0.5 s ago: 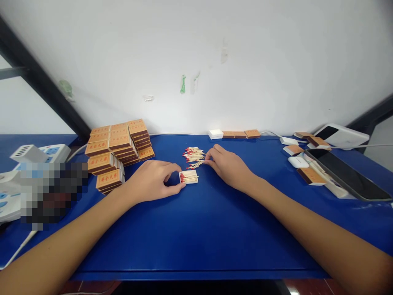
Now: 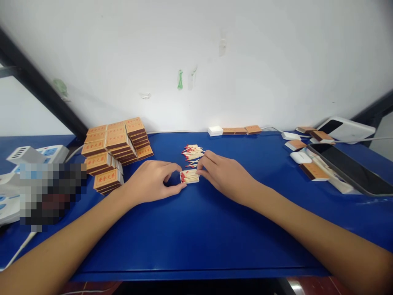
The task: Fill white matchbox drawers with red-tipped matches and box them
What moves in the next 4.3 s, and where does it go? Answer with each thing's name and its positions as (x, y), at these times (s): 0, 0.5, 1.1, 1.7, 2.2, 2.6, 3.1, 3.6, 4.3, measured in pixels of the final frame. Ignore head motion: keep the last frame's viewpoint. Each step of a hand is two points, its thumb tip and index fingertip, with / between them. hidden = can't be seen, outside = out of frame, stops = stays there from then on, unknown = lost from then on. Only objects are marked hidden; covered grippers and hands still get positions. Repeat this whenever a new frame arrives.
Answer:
right hand: (199, 170)/(202, 170) (198, 175)/(199, 176) (197, 174)/(199, 177) (195, 174)/(199, 176) (205, 163)/(207, 166) (201, 166)/(204, 171) (200, 166)/(199, 167) (205, 163)/(205, 166) (208, 163)/(209, 166)

